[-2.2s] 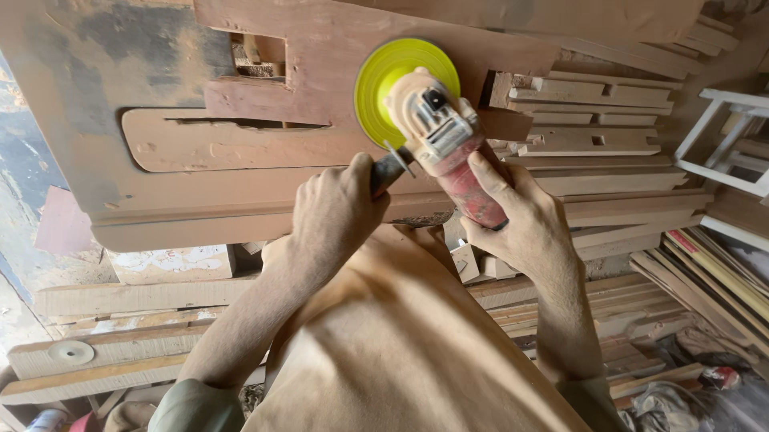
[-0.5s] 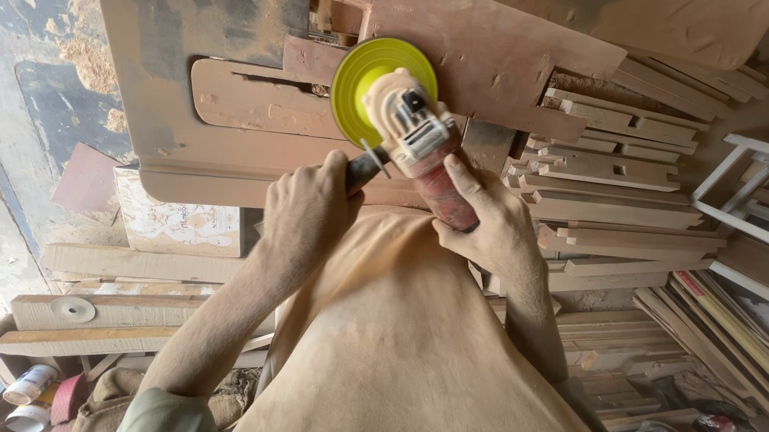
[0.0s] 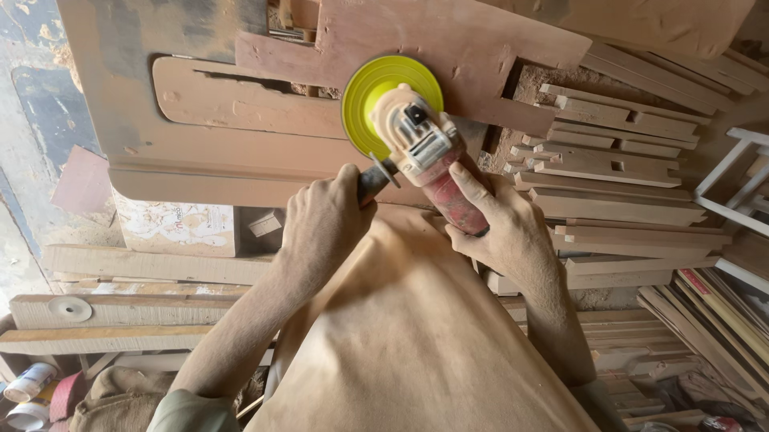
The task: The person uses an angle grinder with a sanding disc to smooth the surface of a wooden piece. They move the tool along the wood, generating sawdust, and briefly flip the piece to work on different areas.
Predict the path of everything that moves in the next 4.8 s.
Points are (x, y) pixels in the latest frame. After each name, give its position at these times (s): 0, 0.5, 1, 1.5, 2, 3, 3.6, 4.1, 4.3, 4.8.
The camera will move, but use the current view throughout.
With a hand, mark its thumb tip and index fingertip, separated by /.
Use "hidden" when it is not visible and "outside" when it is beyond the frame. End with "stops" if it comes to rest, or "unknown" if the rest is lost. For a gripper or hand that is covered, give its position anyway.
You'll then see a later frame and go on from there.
red angle grinder with yellow sanding disc: (428, 150) (524, 167) (470, 133) (421, 123) (376, 113) (292, 102) (309, 105) (363, 103) (391, 99) (453, 100)
left hand: (366, 193)/(348, 196) (445, 184)/(433, 180) (406, 175)/(387, 171) (365, 177)/(342, 173) (331, 174)/(312, 175) (272, 176)/(252, 182) (286, 178)/(264, 183) (324, 172)/(303, 175) (345, 166)/(324, 167) (394, 159)/(373, 155)
right hand: (450, 230)/(457, 160) (514, 240)/(548, 178) (481, 215)/(496, 141) (445, 206)/(441, 129) (416, 194)/(392, 116) (356, 175)/(301, 102) (370, 179)/(318, 105) (411, 183)/(380, 104) (432, 183)/(411, 100) (480, 184)/(480, 107)

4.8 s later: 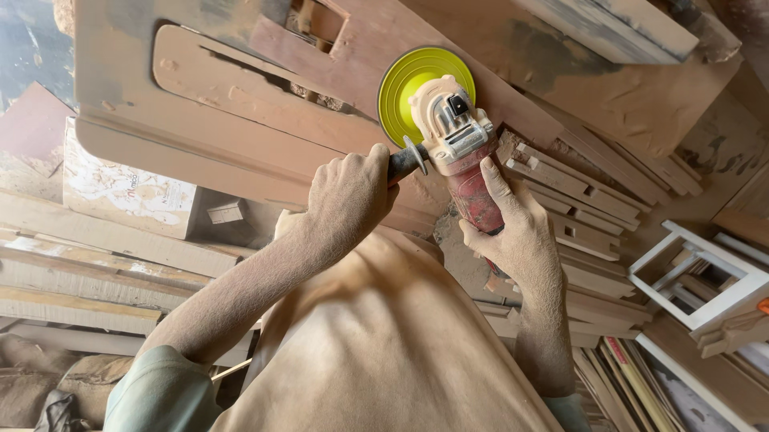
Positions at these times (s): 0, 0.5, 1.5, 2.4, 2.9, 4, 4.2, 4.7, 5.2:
red angle grinder with yellow sanding disc: (463, 142) (517, 171) (454, 91) (413, 16) (421, 36) (426, 4) (427, 5) (438, 3) (435, 16)
left hand: (392, 180)/(374, 170) (444, 196)/(428, 184) (385, 144)/(368, 134) (355, 89)/(329, 88) (359, 114)/(337, 110) (361, 83)/(334, 80) (361, 84)/(334, 81) (369, 84)/(341, 79) (368, 90)/(343, 91)
right hand: (466, 224)/(487, 155) (501, 249)/(541, 187) (470, 183)/(480, 98) (451, 124)/(439, 12) (457, 142)/(446, 37) (461, 118)/outside (461, 118)/(455, 1) (467, 119)/(466, 1) (465, 125)/(465, 12)

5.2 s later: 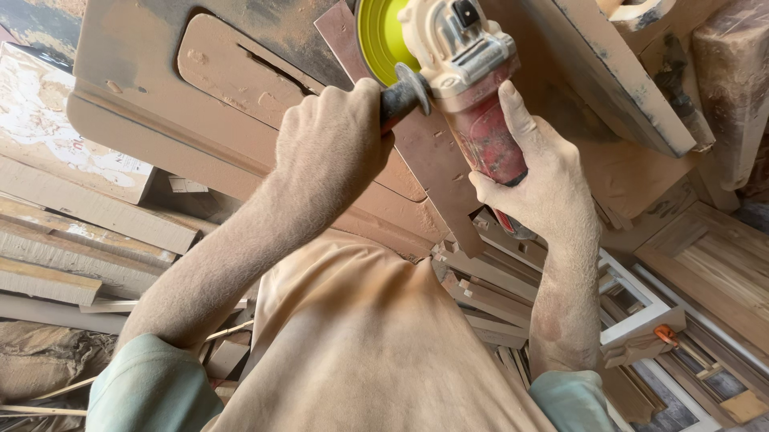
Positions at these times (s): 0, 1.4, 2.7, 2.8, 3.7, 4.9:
red angle grinder with yellow sanding disc: (472, 70) (457, 86) (508, 38) (509, 46) (521, 103) (539, 176)
left hand: (386, 123)/(360, 117) (370, 120)/(354, 116) (413, 107)/(392, 88) (417, 113)/(395, 93) (431, 153)/(415, 137) (455, 210)/(442, 195)
right hand: (474, 177)/(506, 82) (459, 186)/(497, 111) (508, 159)/(546, 52) (509, 164)/(548, 59) (517, 204)/(556, 117) (526, 261)/(571, 193)

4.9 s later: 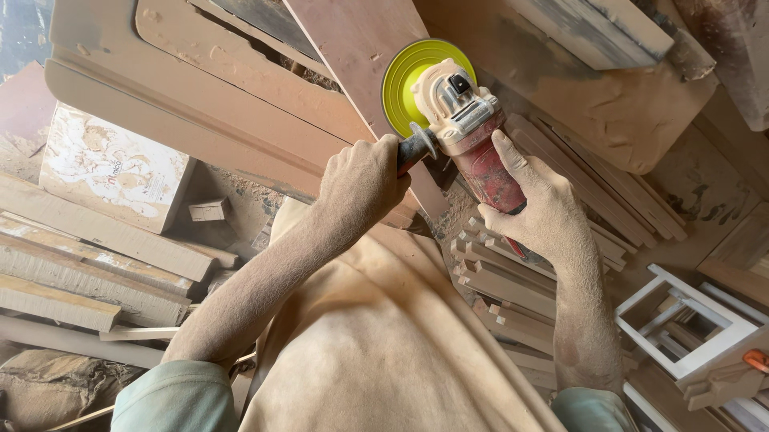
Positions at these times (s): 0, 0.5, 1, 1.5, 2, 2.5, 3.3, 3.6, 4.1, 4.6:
red angle grinder with yellow sanding disc: (469, 122) (485, 151) (489, 165) (501, 189) (543, 239) (436, 56) (573, 258) (471, 205) (207, 157) (206, 160)
pinkish wooden piece with notched ends: (367, 54) (367, 54) (367, 54) (367, 54) (367, 54) (367, 54) (367, 54) (367, 54) (439, 39) (410, 37)
left hand: (403, 173)/(387, 161) (416, 195)/(404, 186) (426, 208)/(412, 193) (439, 225)/(423, 210) (472, 246)/(461, 235) (366, 113)/(355, 121) (493, 245)/(484, 228) (386, 202)/(386, 177) (170, 201)/(157, 196) (166, 204)/(153, 195)
right hand: (483, 213)/(498, 128) (493, 239)/(514, 158) (495, 246)/(516, 175) (500, 268)/(525, 202) (519, 304)/(564, 253) (464, 160)/(473, 65) (520, 310)/(584, 278) (480, 260)/(548, 217) (505, 122)/(511, 122) (484, 131)/(541, 103)

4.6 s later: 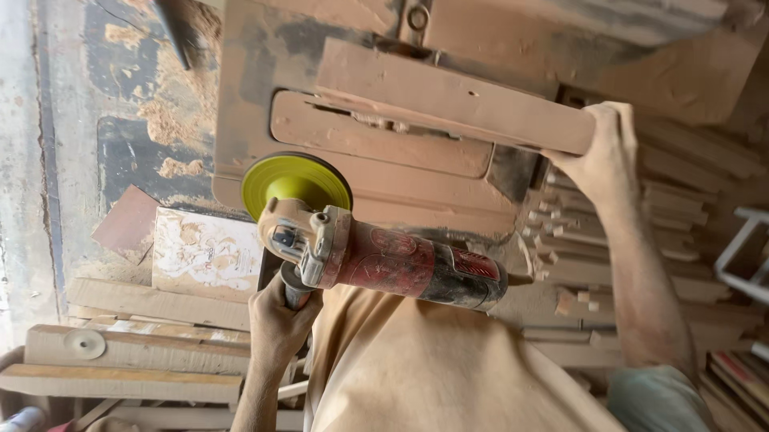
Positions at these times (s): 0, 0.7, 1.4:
red angle grinder with yellow sanding disc: (336, 250) (342, 282) (345, 298)
pinkish wooden piece with notched ends: (454, 101) (435, 155) (439, 173)
left hand: (318, 292)/(308, 288) (326, 316)/(309, 322) (325, 334)/(314, 333)
right hand: (545, 154)/(592, 117) (500, 229)/(545, 189) (502, 228)/(535, 195)

